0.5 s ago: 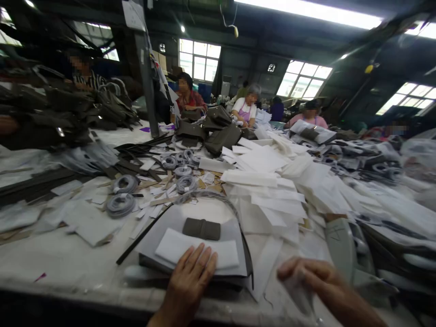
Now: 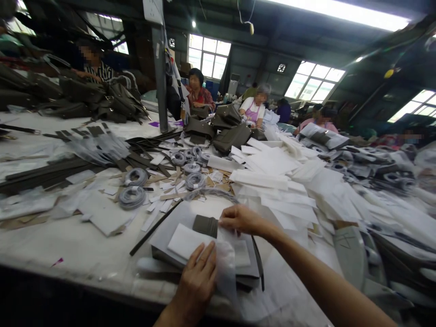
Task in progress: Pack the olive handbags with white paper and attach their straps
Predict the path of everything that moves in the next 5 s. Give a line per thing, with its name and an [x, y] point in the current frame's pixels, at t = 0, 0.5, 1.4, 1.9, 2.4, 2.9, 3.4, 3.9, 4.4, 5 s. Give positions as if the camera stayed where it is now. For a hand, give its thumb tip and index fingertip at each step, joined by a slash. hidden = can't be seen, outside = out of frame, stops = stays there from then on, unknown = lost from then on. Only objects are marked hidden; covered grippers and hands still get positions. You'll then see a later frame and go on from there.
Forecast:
olive handbag with white padding: [203, 243] [203, 243] [201, 235] [200, 235] [204, 236] stops
translucent white paper strip: [226, 259] [239, 234] [213, 238] [217, 242] [224, 255] [232, 271] [228, 267] [231, 255] [225, 250] [230, 269]
left hand: [217, 272]/[226, 259] [219, 272]/[234, 257] [192, 256]/[203, 235] [195, 251]/[208, 233] [216, 258]/[230, 245] [220, 270]/[234, 256] [222, 273]/[232, 257] [219, 273]/[230, 257] [218, 271]/[229, 254] [226, 277]/[235, 257]
right hand: [220, 227]/[223, 233] [227, 200]/[229, 202] [230, 220]/[226, 207] [233, 235]/[226, 240] unknown

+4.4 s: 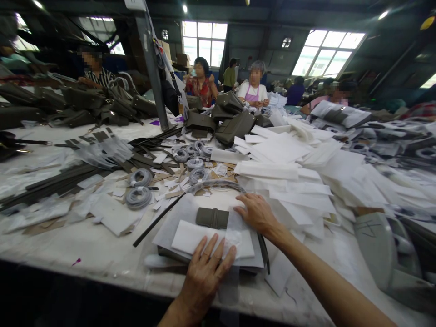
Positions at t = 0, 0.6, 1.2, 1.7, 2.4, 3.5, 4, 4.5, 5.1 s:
translucent white paper strip: [232, 245] [238, 265] [235, 280] [245, 293] [241, 253] [245, 269] [244, 253] [240, 243] [241, 243]
left hand: [224, 267]/[235, 249] [234, 273]/[242, 252] [225, 268]/[245, 252] [228, 269]/[247, 254] [230, 275]/[244, 258] [234, 269]/[246, 266] [234, 274]/[233, 249] [231, 269]/[236, 249] [231, 273]/[237, 257]
right hand: [236, 209]/[236, 204] [250, 264]/[239, 250] [241, 309]/[229, 305] outside [246, 267]/[246, 274] [251, 326]/[240, 326] [239, 258]/[235, 259] [232, 234]/[235, 242] [236, 229]/[240, 238]

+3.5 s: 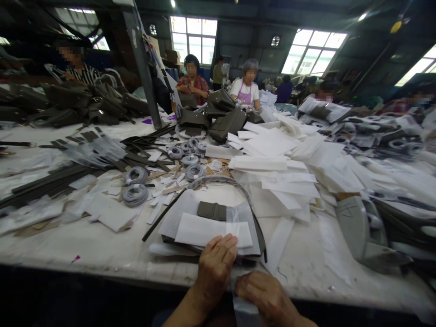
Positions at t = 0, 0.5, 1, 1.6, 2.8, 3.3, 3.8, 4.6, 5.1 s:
translucent white paper strip: [240, 250] [240, 239] [236, 232] [237, 231] [236, 225] hidden hidden [234, 223] [233, 226]
left hand: [230, 251]/[240, 248] [230, 255]/[229, 233] [227, 252]/[232, 234] [227, 255]/[232, 240] [241, 255]/[241, 237] unknown
right hand: [246, 296]/[236, 298] [234, 242]/[230, 242] [228, 221]/[230, 228] [231, 217]/[235, 225] [232, 203]/[235, 204] outside/[434, 257] [402, 232]/[395, 238] [293, 239]/[296, 246] [233, 219]/[231, 212]

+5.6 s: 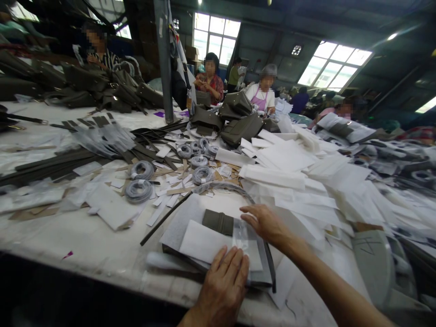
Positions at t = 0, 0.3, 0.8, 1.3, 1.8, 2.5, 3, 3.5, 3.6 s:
left hand: [247, 281]/[250, 258] [249, 285]/[251, 259] [202, 257]/[201, 231] [189, 270]/[190, 245] [200, 210]/[194, 215] [183, 267]/[192, 246] [175, 281]/[188, 262] [181, 276]/[189, 254] [180, 275]/[190, 254]
right hand: [242, 215]/[239, 210] [237, 227]/[234, 217] [218, 276]/[218, 236] [202, 273]/[192, 242] [205, 267]/[191, 242] [202, 265]/[188, 245] [194, 271]/[189, 248] [191, 277]/[189, 246] [190, 278]/[190, 245]

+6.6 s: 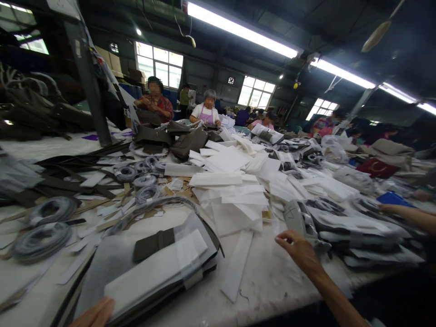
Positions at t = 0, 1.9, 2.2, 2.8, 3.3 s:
olive handbag with white padding: hidden [123, 250] [125, 244] [151, 243] [167, 272]
translucent white paper strip: [187, 254] [141, 232] [141, 228] [170, 227] [204, 270]
translucent white paper strip: hidden hidden [146, 297] outside [131, 254]

